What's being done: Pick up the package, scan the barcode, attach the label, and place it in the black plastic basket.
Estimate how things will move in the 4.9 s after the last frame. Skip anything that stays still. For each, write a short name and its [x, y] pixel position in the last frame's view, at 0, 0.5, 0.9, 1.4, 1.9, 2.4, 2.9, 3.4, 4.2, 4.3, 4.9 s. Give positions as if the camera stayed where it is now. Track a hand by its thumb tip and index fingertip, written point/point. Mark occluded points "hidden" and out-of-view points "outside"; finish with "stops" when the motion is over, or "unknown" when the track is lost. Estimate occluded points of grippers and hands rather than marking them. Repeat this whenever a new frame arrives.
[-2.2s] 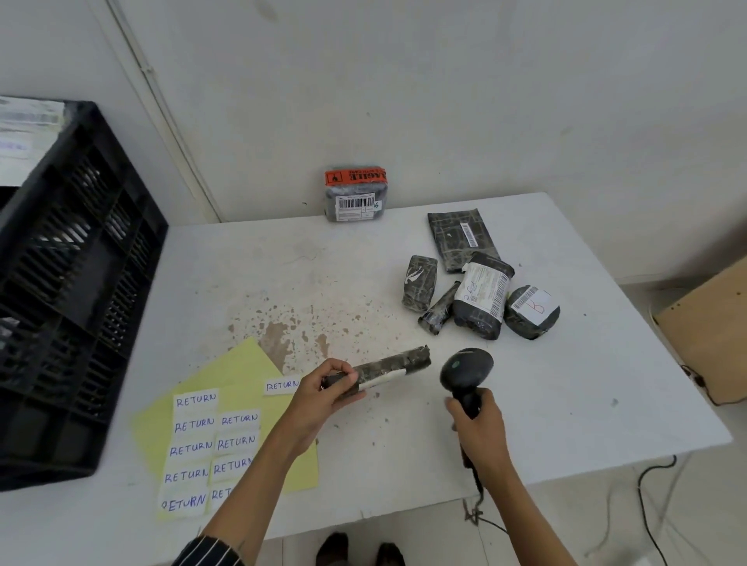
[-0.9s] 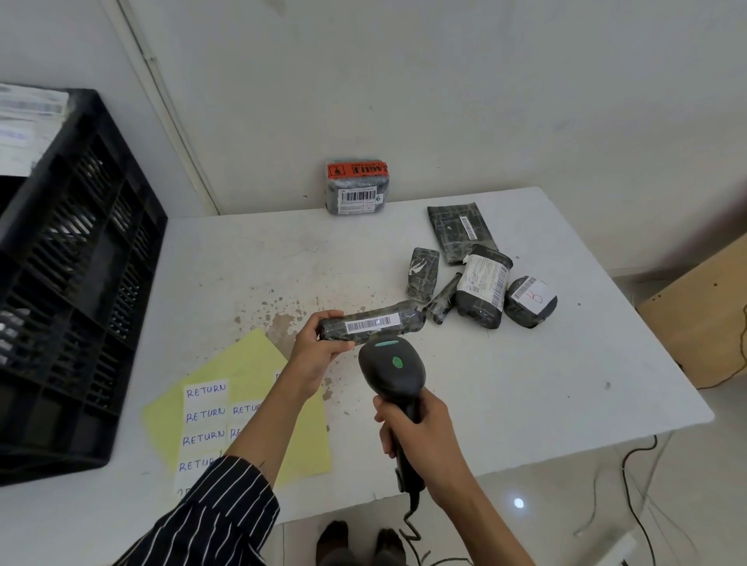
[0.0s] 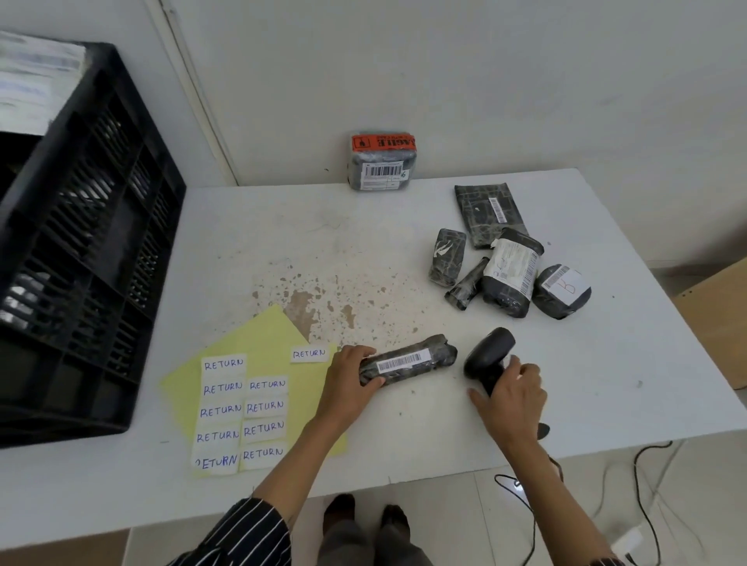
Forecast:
long narrow black wrapped package: [407, 361] [405, 361] [405, 361] [405, 361] [405, 361] [405, 361] [404, 360] [401, 360] [402, 365] [400, 359] [328, 289]
white RETURN label: [309, 354] [301, 357] [297, 356] [333, 326] [356, 344] [395, 377] [396, 357] [395, 354] [398, 362] [396, 358] [323, 288]
left hand: [381, 375]/[375, 351] [305, 386]/[260, 359] [298, 383]/[253, 355] [296, 370]/[247, 349] [343, 334]/[335, 343] [381, 381]/[386, 377] [381, 359]/[377, 351] [385, 359]/[385, 350] [377, 386]/[382, 347] [368, 373]/[380, 334] [289, 279]/[250, 233]
right hand: [472, 397]/[513, 370] [306, 370]/[308, 359] [307, 354]/[307, 362] [351, 318]/[347, 323] [355, 347]/[366, 339] [404, 378]/[410, 361] [407, 358]/[408, 341] [409, 338]/[414, 338] [419, 372]/[413, 341] [410, 372]/[416, 341] [377, 277]/[366, 283]

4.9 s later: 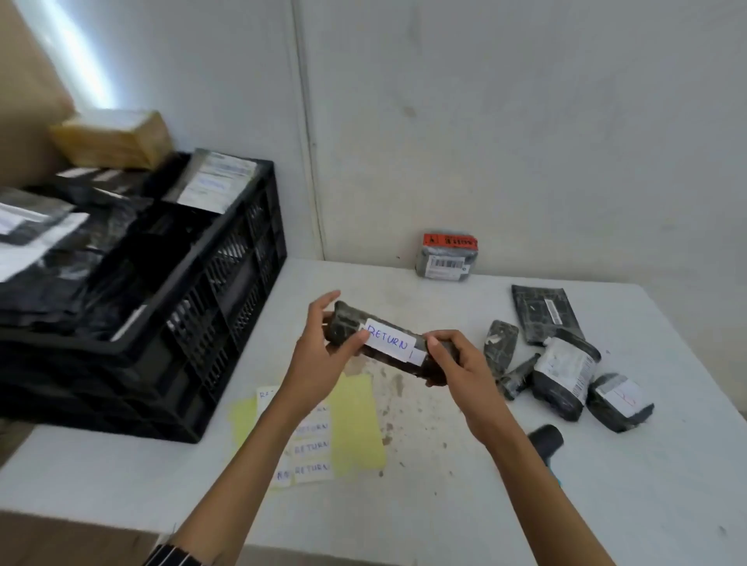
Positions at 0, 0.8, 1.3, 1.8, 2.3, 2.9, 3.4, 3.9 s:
long narrow black wrapped package: [391, 343] [186, 162] [179, 165] stops
large black package with white shipping label: [565, 372] [565, 372] [565, 372] [565, 372] [565, 372] [561, 373] [556, 369] [527, 347]
white RETURN label: [389, 340] [188, 150] [177, 155] stops
left hand: [364, 329]/[343, 290] [182, 157]/[170, 145] [138, 158]/[127, 124] [147, 150]/[137, 125] [297, 185]/[301, 187] [489, 343]/[488, 344] [535, 359]/[528, 361] [514, 325]/[494, 312]
right hand: [432, 340]/[422, 345] [187, 171]/[195, 167] [178, 169]/[189, 163] [181, 169]/[192, 168] [336, 217]/[331, 217] [555, 350]/[582, 347] [556, 329]/[581, 337] [546, 292]/[554, 289]

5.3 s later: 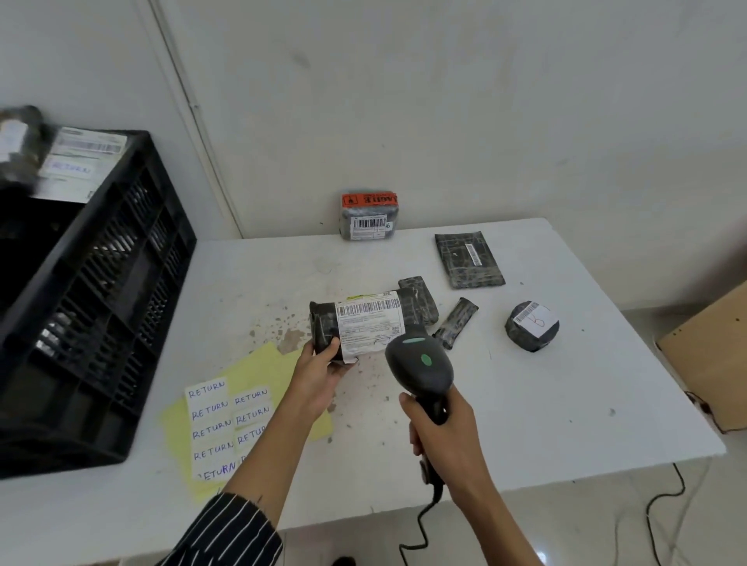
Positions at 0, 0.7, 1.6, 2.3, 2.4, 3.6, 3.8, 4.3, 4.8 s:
black handheld barcode scanner: [428, 392] [421, 390] [466, 407] [476, 407] stops
large black package with white shipping label: [366, 324] [368, 318] [375, 380] [389, 382] stops
white RETURN label: hidden hidden [261, 452] [261, 452] [261, 452] [261, 446] [265, 440] [287, 416] [308, 388]
left hand: [338, 343]/[337, 331] [342, 341]/[335, 327] [351, 394]/[345, 385] [268, 415]/[269, 379] [262, 434]/[259, 387] [250, 467]/[253, 402] [249, 466]/[251, 396] [247, 464]/[255, 392] [226, 447]/[257, 390]
right hand: [401, 398]/[410, 398] [393, 392]/[402, 395] [455, 416]/[470, 406] [369, 426]/[367, 406] [320, 435]/[315, 424] [276, 445]/[270, 444] [285, 435]/[275, 433] [306, 412]/[305, 416] [322, 385]/[320, 390]

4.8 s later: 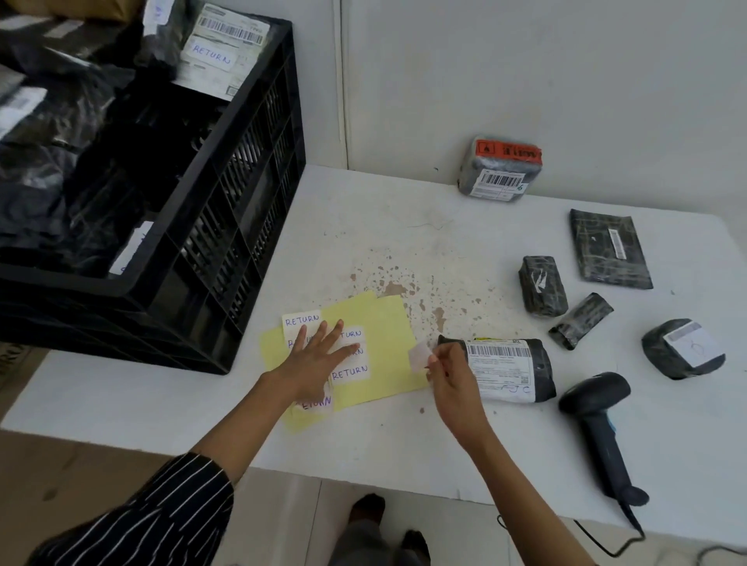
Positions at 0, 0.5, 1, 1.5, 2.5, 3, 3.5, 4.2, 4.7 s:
large black package with white shipping label: [497, 370] [497, 370] [497, 370] [494, 365] [488, 366] [487, 360] [464, 322] [134, 64] [140, 146]
white RETURN label: [420, 356] [424, 372] [490, 371] [495, 365] [492, 363] [492, 356] [480, 316] [52, 35] [99, 140]
left hand: [320, 387]/[355, 339] [411, 374]/[423, 369] [469, 369]/[475, 359] [482, 371]/[478, 361] [474, 362]/[458, 331] [475, 339]/[458, 313] [443, 274]/[416, 218] [33, 130]/outside [78, 165]/[35, 90]
right hand: [433, 356]/[431, 361] [417, 393]/[419, 379] [509, 371]/[508, 375] [510, 363]/[516, 365] [506, 374]/[520, 347] [513, 349]/[542, 334] [501, 300]/[514, 307] [215, 10]/[248, 3] [127, 80]/[155, 76]

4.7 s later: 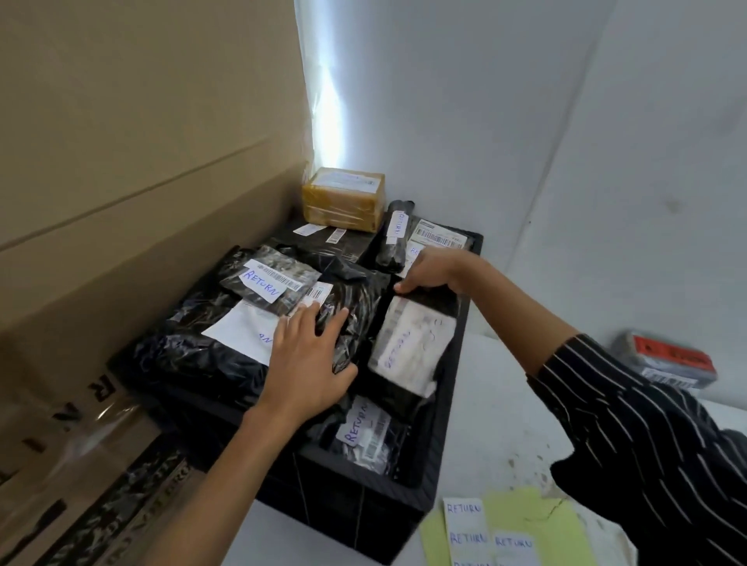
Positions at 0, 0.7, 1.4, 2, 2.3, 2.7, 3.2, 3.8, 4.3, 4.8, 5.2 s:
large black package with white shipping label: [411, 347] [387, 414] stops
small black wrapped box package: outside outside outside [743, 521] outside outside outside [720, 560] [715, 554] [717, 538] [713, 537]
white RETURN label: [397, 347] [380, 424] stops
left hand: [357, 352]/[344, 295] [378, 344]/[355, 307] outside outside outside/[729, 524] outside/[739, 538] outside/[738, 558] [709, 557]/[654, 517] outside/[703, 527] [715, 560]/[702, 513] [710, 559]/[693, 512]
right hand: [395, 288]/[406, 282] [394, 316]/[390, 326] outside outside outside outside outside outside outside outside outside

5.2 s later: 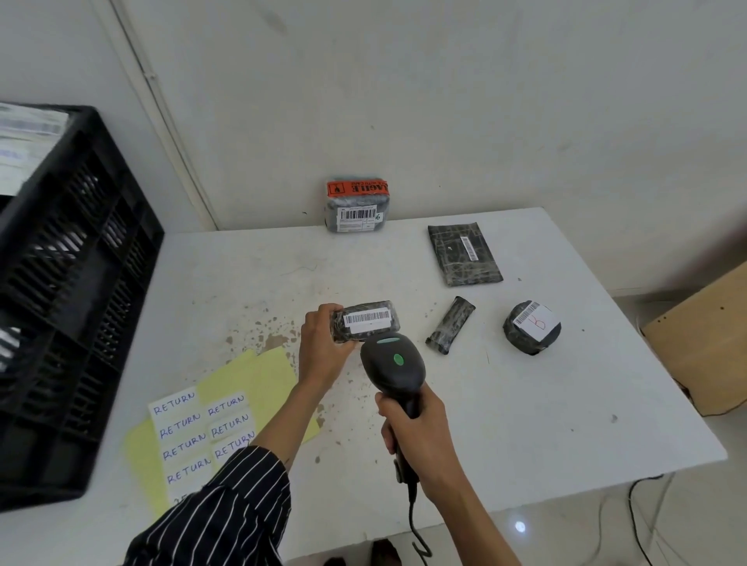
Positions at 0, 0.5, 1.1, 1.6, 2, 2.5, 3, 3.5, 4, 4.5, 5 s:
black handheld barcode scanner: [402, 394] [443, 410] [445, 416] stops
small black wrapped box package: [365, 321] [364, 364] [366, 364] [366, 364] [366, 364] [366, 364] [366, 364] [366, 364] [367, 361] [366, 364] [340, 350]
white RETURN label: [230, 425] [230, 425] [230, 425] [220, 434] [244, 410] [264, 394] [314, 391] [359, 358] [362, 358] [363, 362] [335, 346]
left hand: [357, 338]/[343, 311] [356, 383]/[333, 343] [225, 470]/[216, 408] [225, 477]/[199, 407] [226, 476]/[192, 407] [234, 439]/[224, 410] [294, 399]/[299, 403] [342, 362]/[344, 363] [345, 350]/[327, 341] [342, 351]/[341, 362] [302, 331]/[318, 336]
right hand: [378, 399]/[385, 398] [435, 423]/[446, 412] [267, 439]/[262, 428] [228, 444]/[224, 441] [256, 397]/[254, 406] [273, 388]/[269, 396] [309, 401]/[320, 385] [374, 346]/[376, 350] [366, 351]/[387, 335] [380, 343]/[384, 338] [357, 329]/[355, 326]

